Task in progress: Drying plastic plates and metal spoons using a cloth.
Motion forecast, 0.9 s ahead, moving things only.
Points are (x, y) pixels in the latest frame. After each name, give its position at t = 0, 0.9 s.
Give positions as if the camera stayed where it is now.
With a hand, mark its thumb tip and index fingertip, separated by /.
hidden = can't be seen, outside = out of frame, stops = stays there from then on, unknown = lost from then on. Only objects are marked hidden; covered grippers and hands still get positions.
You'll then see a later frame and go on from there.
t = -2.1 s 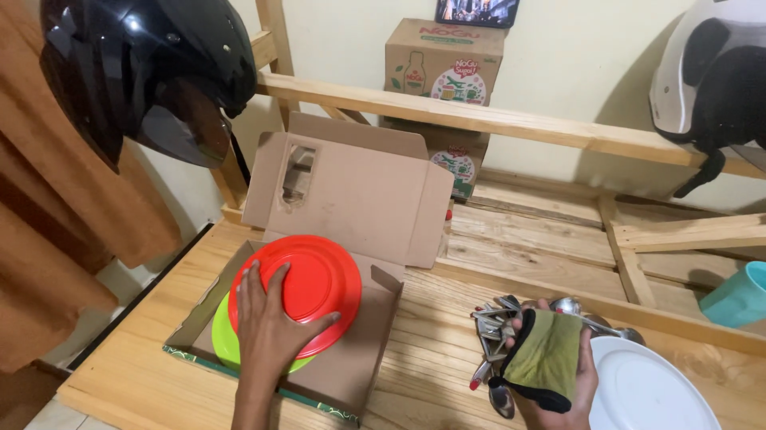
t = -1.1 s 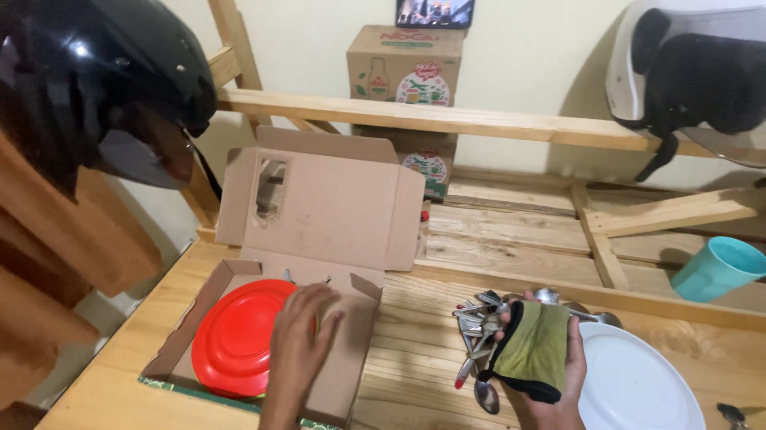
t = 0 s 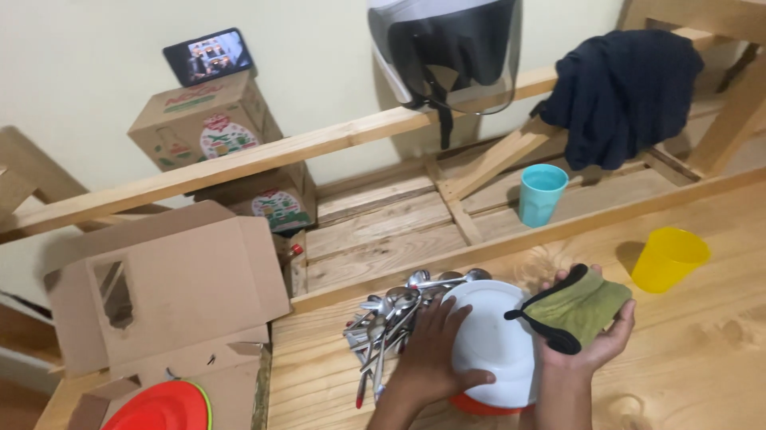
green cloth with black trim: (574, 309) (605, 322)
white plastic plate: (488, 342) (505, 339)
left hand: (488, 380)/(464, 308) (524, 389)/(492, 298)
right hand: (634, 304)/(596, 268) (665, 320)/(625, 290)

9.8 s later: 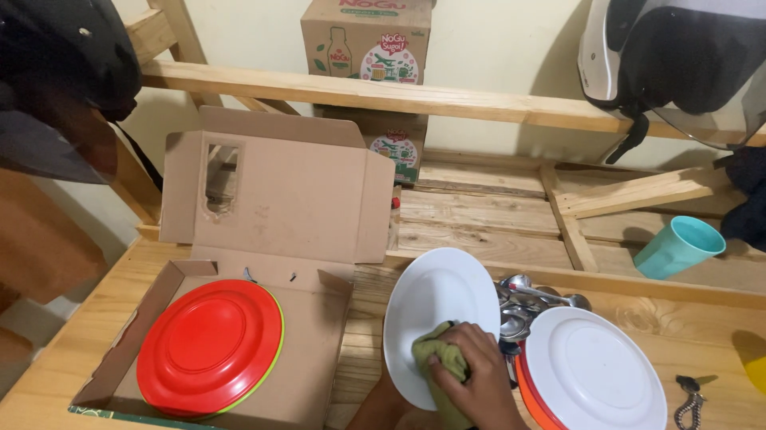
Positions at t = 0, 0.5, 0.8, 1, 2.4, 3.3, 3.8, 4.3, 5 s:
green cloth with black trim: (440, 358) (467, 348) (440, 364) (451, 362) (498, 332) (430, 387) (440, 366) (510, 332) (434, 357)
white plastic plate: hidden hidden hidden hidden (453, 343) (457, 326) (462, 340) (468, 355) (421, 314)
right hand: (434, 360)/(443, 345) (460, 340)/(470, 326) (435, 363)/(442, 345) (444, 354)/(451, 338) (506, 313)/(509, 308) (421, 398)/(429, 368) (436, 351)/(445, 340) (523, 313)/(528, 311) (434, 406)/(425, 341)

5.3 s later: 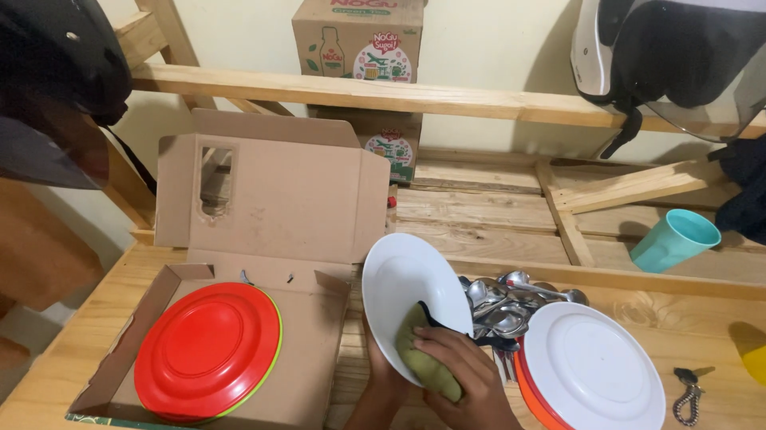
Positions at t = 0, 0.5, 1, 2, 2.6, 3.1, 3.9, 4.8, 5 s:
green cloth with black trim: (426, 354) (541, 331) (554, 316) (490, 333) (475, 323) (420, 345) (455, 342) (463, 332) (432, 338)
white plastic plate: (416, 308) (459, 308) (431, 307) (473, 345) (422, 310) (428, 304) (496, 327) (427, 311) (433, 309)
left hand: (369, 311)/(407, 293) (387, 297)/(408, 288) (370, 300)/(397, 289) (449, 342)/(449, 361) (357, 301)/(390, 290) (350, 308)/(389, 287) (423, 327)/(458, 335) (366, 302)/(396, 291) (364, 303)/(395, 292)
right hand: (427, 388)/(419, 343) (510, 345)/(519, 309) (529, 322)/(563, 309) (484, 350)/(488, 319) (471, 341)/(486, 298) (411, 380)/(414, 342) (452, 360)/(451, 327) (456, 349)/(469, 309) (425, 370)/(431, 333)

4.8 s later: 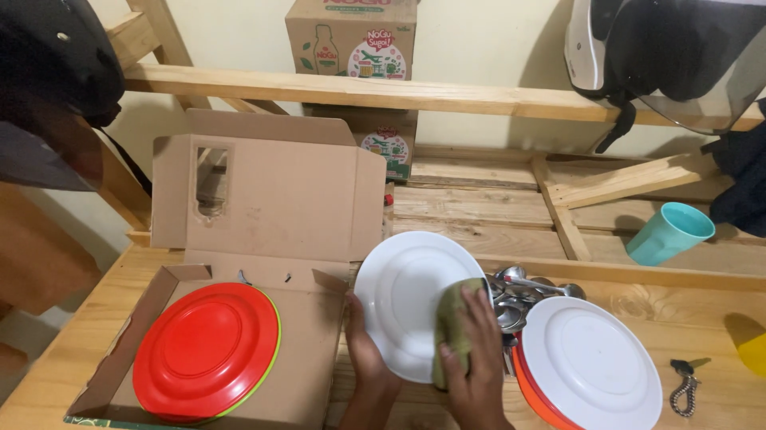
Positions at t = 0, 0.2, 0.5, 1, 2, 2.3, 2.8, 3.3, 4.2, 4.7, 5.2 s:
green cloth with black trim: (455, 325) (425, 332) (447, 331) (488, 314) (410, 344) (409, 350) (443, 339) (499, 318) (487, 317) (493, 318) (497, 321)
white plastic plate: (420, 306) (426, 303) (447, 317) (437, 319) (426, 301) (447, 308) (486, 317) (463, 338) (419, 306) (414, 303) (412, 301)
left hand: (358, 298)/(389, 286) (357, 299)/(388, 288) (387, 301)/(419, 310) (374, 331)/(410, 321) (331, 312)/(389, 288) (345, 321)/(410, 309) (404, 334)/(441, 339) (417, 320)/(430, 345) (346, 296)/(380, 278) (339, 297)/(371, 276) (331, 297)/(367, 275)
right hand: (449, 342)/(461, 301) (418, 364)/(423, 327) (437, 352)/(442, 312) (488, 319)/(499, 280) (402, 376)/(402, 335) (408, 375)/(401, 343) (430, 365)/(437, 328) (494, 327)/(507, 286) (485, 316)/(495, 280) (491, 318)/(491, 298) (499, 312)/(481, 299)

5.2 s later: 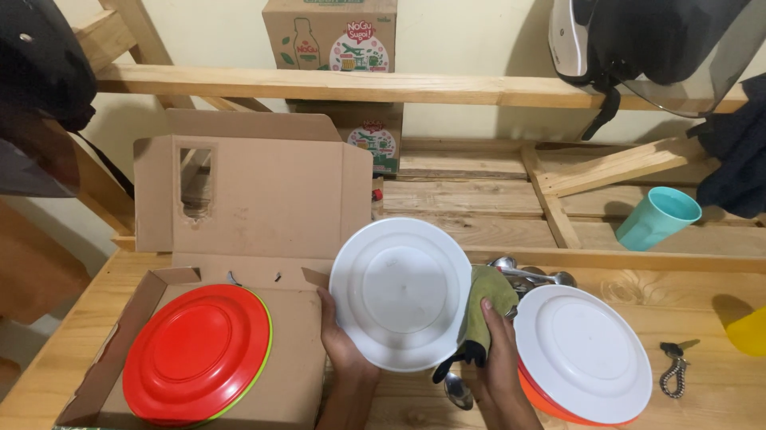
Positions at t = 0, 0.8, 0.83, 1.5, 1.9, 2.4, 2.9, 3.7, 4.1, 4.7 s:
green cloth with black trim: (487, 311) (499, 307) (499, 307) (499, 306) (498, 314) (439, 354) (474, 308) (481, 310) (470, 310) (456, 322)
white plastic plate: (401, 294) (420, 284) (420, 283) (419, 284) (421, 287) (416, 283) (465, 322) (395, 286) (325, 287) (204, 316)
left hand: (319, 293)/(356, 269) (463, 349)/(393, 261) (462, 349)/(392, 261) (460, 344)/(393, 259) (454, 339)/(392, 260) (416, 314)/(384, 260) (429, 332)/(480, 269) (415, 331)/(358, 268) (358, 331)/(287, 274) (255, 327)/(185, 297)
right hand: (488, 301)/(471, 289) (499, 301)/(489, 287) (499, 301)/(488, 288) (498, 300)/(486, 285) (510, 301)/(488, 282) (450, 343)/(433, 330) (470, 315)/(479, 272) (513, 302)/(487, 287) (505, 301)/(482, 286) (484, 309)/(465, 295)

